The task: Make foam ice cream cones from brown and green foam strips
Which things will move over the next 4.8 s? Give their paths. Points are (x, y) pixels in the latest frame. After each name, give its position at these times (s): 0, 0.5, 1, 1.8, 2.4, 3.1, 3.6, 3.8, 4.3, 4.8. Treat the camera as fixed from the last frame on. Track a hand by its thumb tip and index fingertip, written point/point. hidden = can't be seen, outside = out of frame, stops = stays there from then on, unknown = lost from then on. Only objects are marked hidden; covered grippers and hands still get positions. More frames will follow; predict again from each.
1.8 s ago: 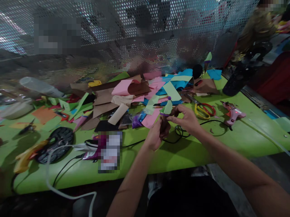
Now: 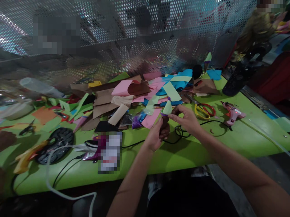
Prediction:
green and brown foam ice cream cone: (166, 113) (165, 113) (164, 114) (165, 116) (166, 119) (149, 125) stops
small bag of purple beads: (136, 122) (136, 122) (136, 122) (136, 122) (136, 121) (144, 119) (144, 125) (145, 125) (147, 126) (148, 126)
left hand: (163, 116)/(169, 123) (163, 116)/(164, 126) (162, 114)/(168, 124) (165, 117)/(169, 126) (142, 119)/(132, 118) (147, 122)/(143, 116) (150, 125)/(147, 123) (150, 125)/(147, 126) (152, 126)/(150, 123) (152, 127)/(148, 122)
right hand: (168, 114)/(174, 117) (166, 117)/(173, 119) (168, 115)/(174, 117) (164, 120)/(168, 113) (165, 120)/(169, 113) (154, 116)/(153, 113) (149, 125)/(151, 121) (149, 126)/(152, 123) (153, 124)/(156, 125) (153, 122)/(158, 123)

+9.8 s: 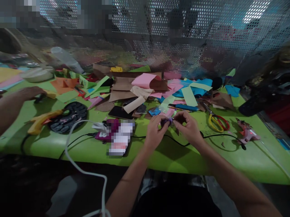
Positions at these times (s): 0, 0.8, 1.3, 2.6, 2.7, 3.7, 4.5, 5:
small bag of purple beads: (168, 121) (167, 122) (168, 123) (167, 122) (167, 122) (161, 120) (145, 119) (145, 119)
left hand: (168, 121)/(168, 122) (167, 122)/(168, 123) (169, 122)/(170, 121) (167, 122)/(168, 121) (168, 122)/(168, 121) (162, 118)/(162, 117) (171, 115)/(172, 112) (170, 112)/(166, 112)
right hand: (173, 121)/(174, 120) (172, 122)/(171, 121) (174, 124)/(173, 123) (177, 120)/(177, 119) (178, 118)/(179, 118) (174, 122)/(177, 122) (177, 118)/(172, 116) (188, 110)/(185, 110)

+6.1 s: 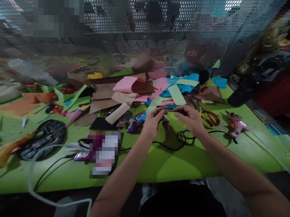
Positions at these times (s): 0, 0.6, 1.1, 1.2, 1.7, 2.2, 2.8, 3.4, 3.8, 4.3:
left hand: (167, 110)/(166, 108) (173, 116)/(171, 116) (170, 113)/(169, 114) (169, 112)/(168, 113) (171, 116)/(173, 115) (176, 120)/(175, 114) (170, 116)/(171, 118) (170, 115)/(170, 122) (162, 115)/(158, 120) (169, 126)/(162, 122)
right hand: (175, 113)/(173, 112) (172, 119)/(171, 117) (175, 114)/(176, 117) (176, 113)/(178, 116) (173, 113)/(176, 116) (175, 113)/(179, 119) (171, 118)/(172, 114) (172, 116)/(172, 116) (176, 112)/(178, 115) (175, 112)/(177, 113)

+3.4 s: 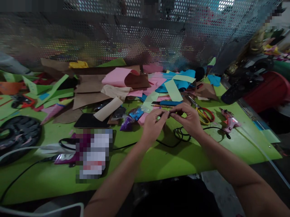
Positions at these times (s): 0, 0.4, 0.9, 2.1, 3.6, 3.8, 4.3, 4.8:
green and brown foam ice cream cone: (164, 124) (164, 124) (164, 116) (169, 108) stops
left hand: (168, 112)/(168, 119) (159, 112)/(154, 117) (166, 123)/(158, 119) (170, 117)/(165, 110) (168, 120)/(165, 115) (168, 111)/(166, 114) (165, 108)/(166, 113) (166, 108)/(165, 113)
right hand: (170, 113)/(170, 112) (174, 109)/(175, 111) (174, 108)/(175, 110) (170, 113)/(172, 111) (170, 112)/(170, 113) (171, 112)/(170, 113) (169, 114)/(169, 112) (168, 114)/(173, 113)

